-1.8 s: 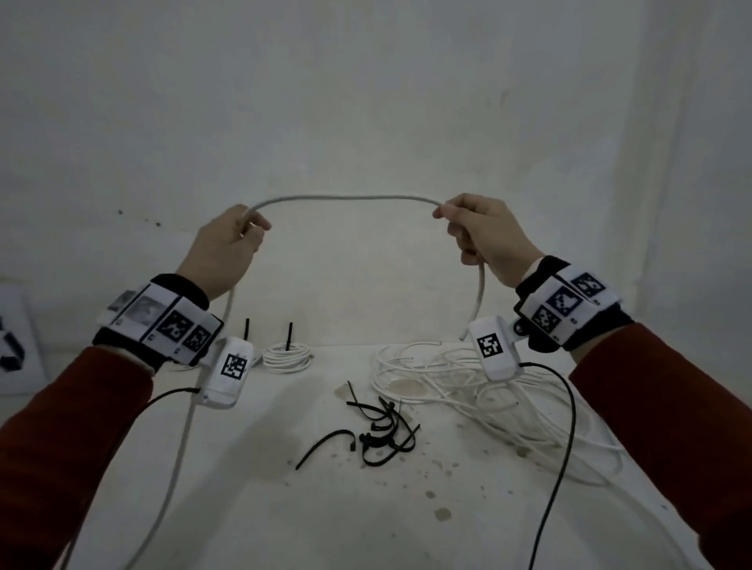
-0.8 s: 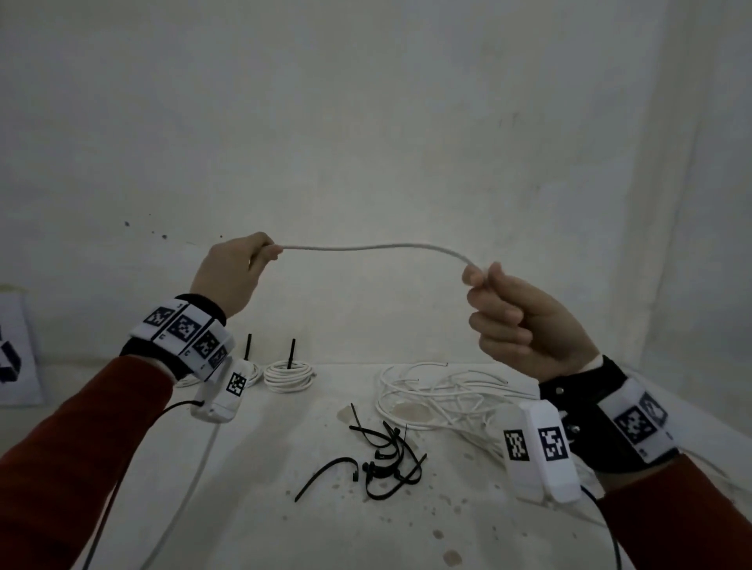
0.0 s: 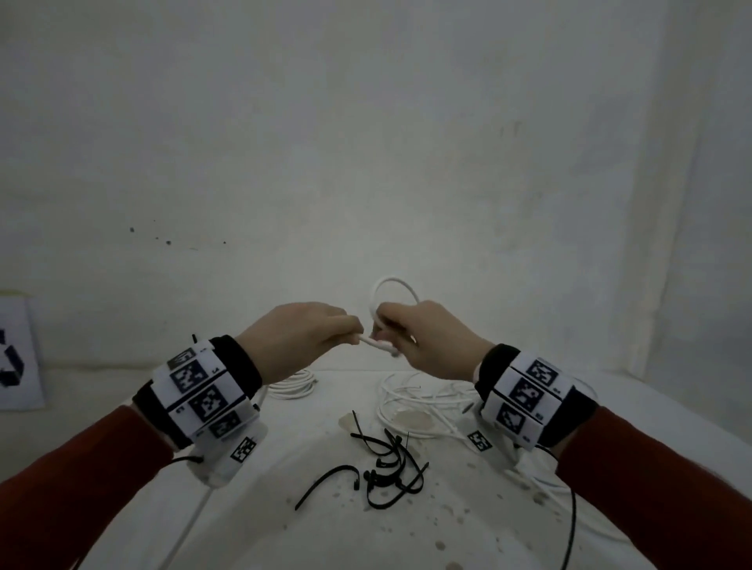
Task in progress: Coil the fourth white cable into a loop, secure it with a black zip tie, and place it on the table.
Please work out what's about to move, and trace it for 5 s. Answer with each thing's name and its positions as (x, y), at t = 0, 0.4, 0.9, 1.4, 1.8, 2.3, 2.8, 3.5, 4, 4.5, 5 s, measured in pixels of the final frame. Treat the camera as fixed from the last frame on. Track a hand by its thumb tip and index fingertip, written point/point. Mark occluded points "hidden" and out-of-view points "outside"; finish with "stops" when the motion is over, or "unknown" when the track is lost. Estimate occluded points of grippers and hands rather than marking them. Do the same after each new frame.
white cable: (374, 342) (363, 308) (403, 235) (406, 343) (378, 345) (364, 333) (413, 306) (466, 316) (410, 362) (396, 350) (368, 343)
left hand: (356, 338)/(357, 337) (346, 293)/(343, 298) (317, 295)/(339, 282) (331, 379)/(356, 363) (355, 351)/(347, 347) (347, 293)/(353, 327) (351, 306)/(358, 324) (384, 381)/(377, 379) (370, 322)/(375, 320) (370, 318)/(384, 344) (339, 312)/(345, 339)
right hand: (380, 331)/(389, 336) (386, 305)/(382, 352) (489, 235)/(474, 248) (462, 256)/(452, 261) (375, 350)/(383, 369) (390, 289)/(388, 333) (453, 268)/(445, 289) (457, 287)/(453, 289) (419, 332)/(397, 386) (432, 299)/(413, 349) (380, 383)/(375, 394)

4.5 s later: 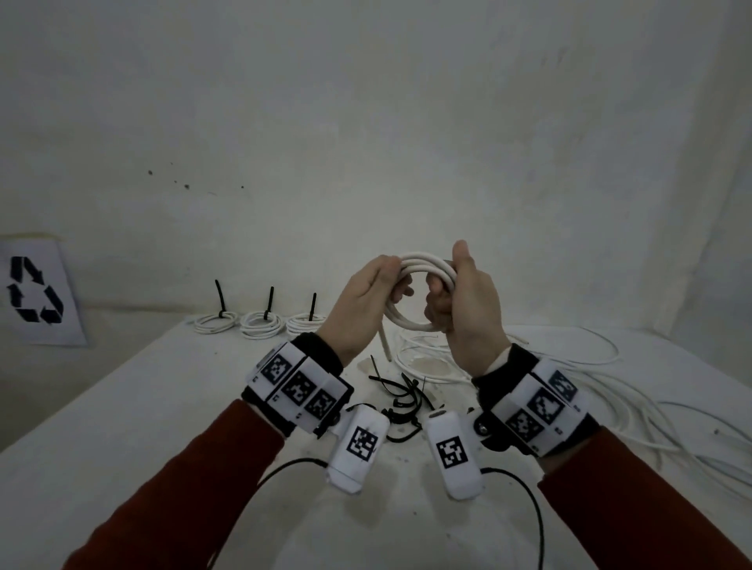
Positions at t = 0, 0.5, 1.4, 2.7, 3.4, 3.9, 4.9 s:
white cable: (419, 290) (390, 285) (388, 279) (375, 348) (301, 366) (283, 348) (333, 334)
black zip tie: (347, 411) (347, 411) (347, 411) (347, 411) (347, 411) (330, 406) (345, 354)
left hand: (394, 258)/(408, 284) (361, 253)/(366, 280) (356, 247)/(366, 273) (355, 309)/(370, 341) (291, 331)/(286, 349) (264, 316)/(267, 334) (314, 305)/(313, 297)
right hand: (459, 239)/(437, 290) (401, 324)/(396, 336) (399, 320)/(392, 312) (393, 351)/(383, 337) (375, 409)/(364, 413) (366, 422)/(365, 414) (367, 340)/(367, 346)

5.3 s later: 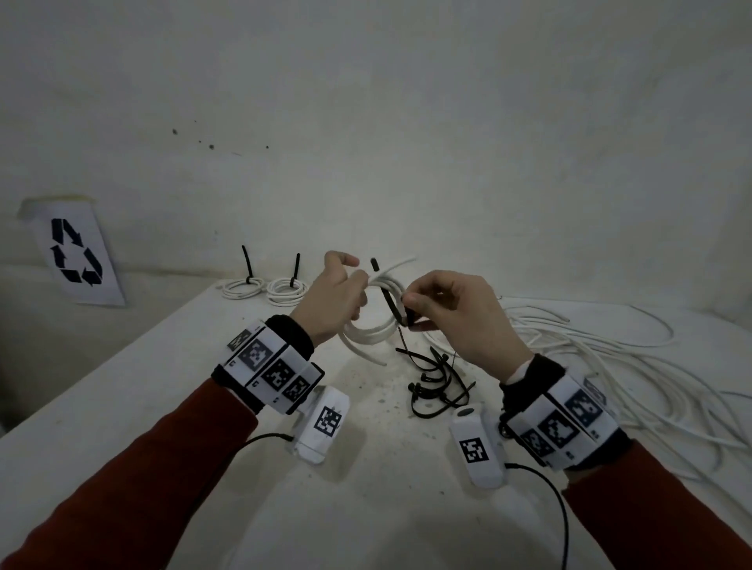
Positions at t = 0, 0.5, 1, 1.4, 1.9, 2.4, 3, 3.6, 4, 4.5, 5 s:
white cable: (372, 310) (406, 349) (408, 371) (411, 364) (410, 362) (415, 369) (421, 366) (420, 352) (426, 368) stops
black zip tie: (390, 302) (398, 298) (411, 303) (400, 309) (398, 306) (403, 317) (388, 333) (448, 304) (426, 322) (409, 308) (417, 313)
left hand: (358, 272)/(357, 262) (413, 314)/(404, 334) (420, 326)/(410, 353) (399, 299)/(405, 342) (400, 294)/(406, 342) (411, 299)/(413, 346) (403, 281)/(404, 327) (412, 325)/(418, 315) (423, 322)/(427, 340) (415, 294)/(433, 341) (415, 300)/(435, 346)
right hand: (404, 297)/(405, 301) (411, 284)/(413, 284) (418, 295)/(411, 287) (415, 303)/(412, 296) (411, 298)/(411, 288) (416, 303)/(416, 294) (411, 295)/(409, 285) (454, 274)/(456, 268) (446, 287)/(449, 282) (437, 294)/(432, 283) (432, 299)/(422, 286)

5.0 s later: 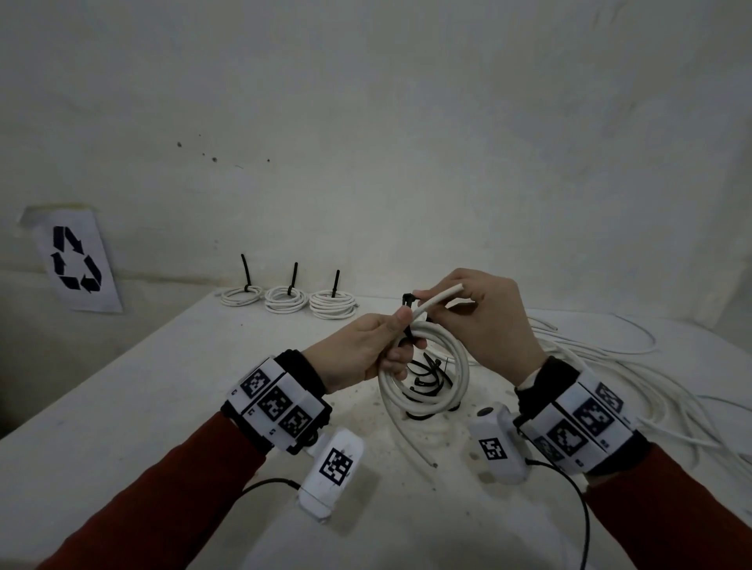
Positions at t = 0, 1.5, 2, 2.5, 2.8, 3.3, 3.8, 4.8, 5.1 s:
white cable: (423, 367) (422, 370) (395, 300) (373, 306) (375, 306) (382, 287) (412, 302) (409, 308) (420, 317)
black zip tie: (409, 311) (417, 319) (401, 271) (382, 283) (363, 274) (341, 269) (378, 288) (386, 303) (397, 303)
left hand: (408, 303)/(427, 347) (421, 309)/(428, 341) (399, 279)/(388, 275) (370, 271)/(372, 281) (355, 260)/(363, 284) (339, 264)/(367, 272) (369, 288)/(376, 272) (373, 291)/(376, 277) (385, 299)/(383, 290)
right hand: (424, 303)/(415, 291) (428, 309)/(446, 282) (415, 279)/(398, 312) (390, 314)/(390, 335) (391, 322)/(379, 338) (421, 308)/(405, 304) (432, 308)/(427, 308) (428, 307)/(441, 305) (443, 309)/(444, 309)

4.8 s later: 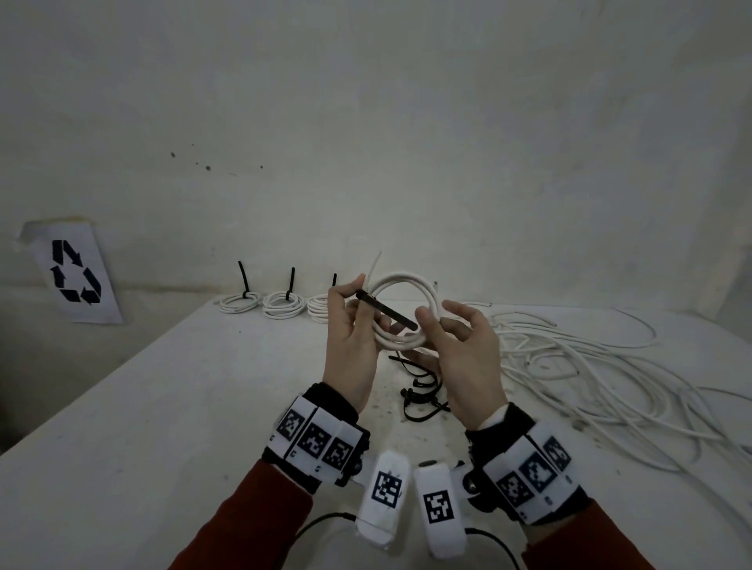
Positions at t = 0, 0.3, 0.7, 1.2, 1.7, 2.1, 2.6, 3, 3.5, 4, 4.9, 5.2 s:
white cable: (402, 310) (413, 319) (403, 324) (403, 332) (397, 329) (396, 325) (388, 334) (393, 338) (389, 339) (380, 348) (381, 306) (379, 304)
black zip tie: (378, 306) (389, 306) (375, 324) (359, 322) (340, 324) (357, 313) (349, 325) (360, 322) (354, 323) (341, 329) (353, 294) (358, 297)
left hand: (365, 294)/(367, 280) (377, 301)/(375, 293) (384, 306)/(370, 308) (385, 309)/(397, 314) (375, 302)/(390, 309) (374, 316)/(367, 304) (373, 315)/(384, 321) (391, 324)/(383, 323) (387, 317)/(370, 319) (370, 321)/(376, 322) (370, 311)/(369, 307) (376, 311)/(363, 314)
right hand: (421, 309)/(434, 306) (436, 310)/(438, 310) (421, 317)/(427, 306) (422, 319)/(424, 310) (416, 314)/(407, 316) (413, 318)/(409, 317) (403, 320)/(399, 326) (411, 329)/(405, 339) (411, 328)/(405, 336) (397, 330)/(400, 325) (391, 309)/(391, 307) (394, 295)/(393, 299)

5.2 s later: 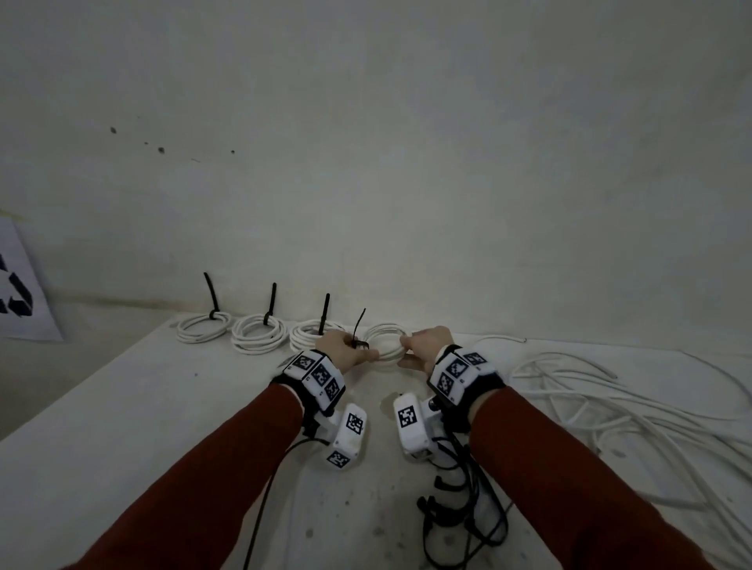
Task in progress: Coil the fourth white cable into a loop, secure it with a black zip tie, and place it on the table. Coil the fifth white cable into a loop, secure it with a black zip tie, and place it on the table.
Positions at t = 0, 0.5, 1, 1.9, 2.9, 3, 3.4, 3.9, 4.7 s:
black zip tie: (356, 334) (370, 327) (372, 320) (360, 342) stops
white cable: hidden hidden hidden (597, 445) (595, 312) (583, 312) (560, 163) (391, 160) (318, 189)
left hand: (380, 352)/(362, 355) (377, 350)/(354, 352) (381, 351)/(371, 342) (598, 468)/(617, 407) (479, 150)/(506, 187) (401, 163)/(429, 195) (285, 250)/(305, 338) (375, 170)/(388, 216) (215, 195)/(218, 199)
right hand: (405, 331)/(402, 334) (399, 351)/(406, 341) (446, 324)/(454, 324) (643, 462)/(709, 507) (660, 460)/(661, 510) (706, 423)/(700, 468) outside (424, 132)/(438, 143) (718, 273)/(744, 357)

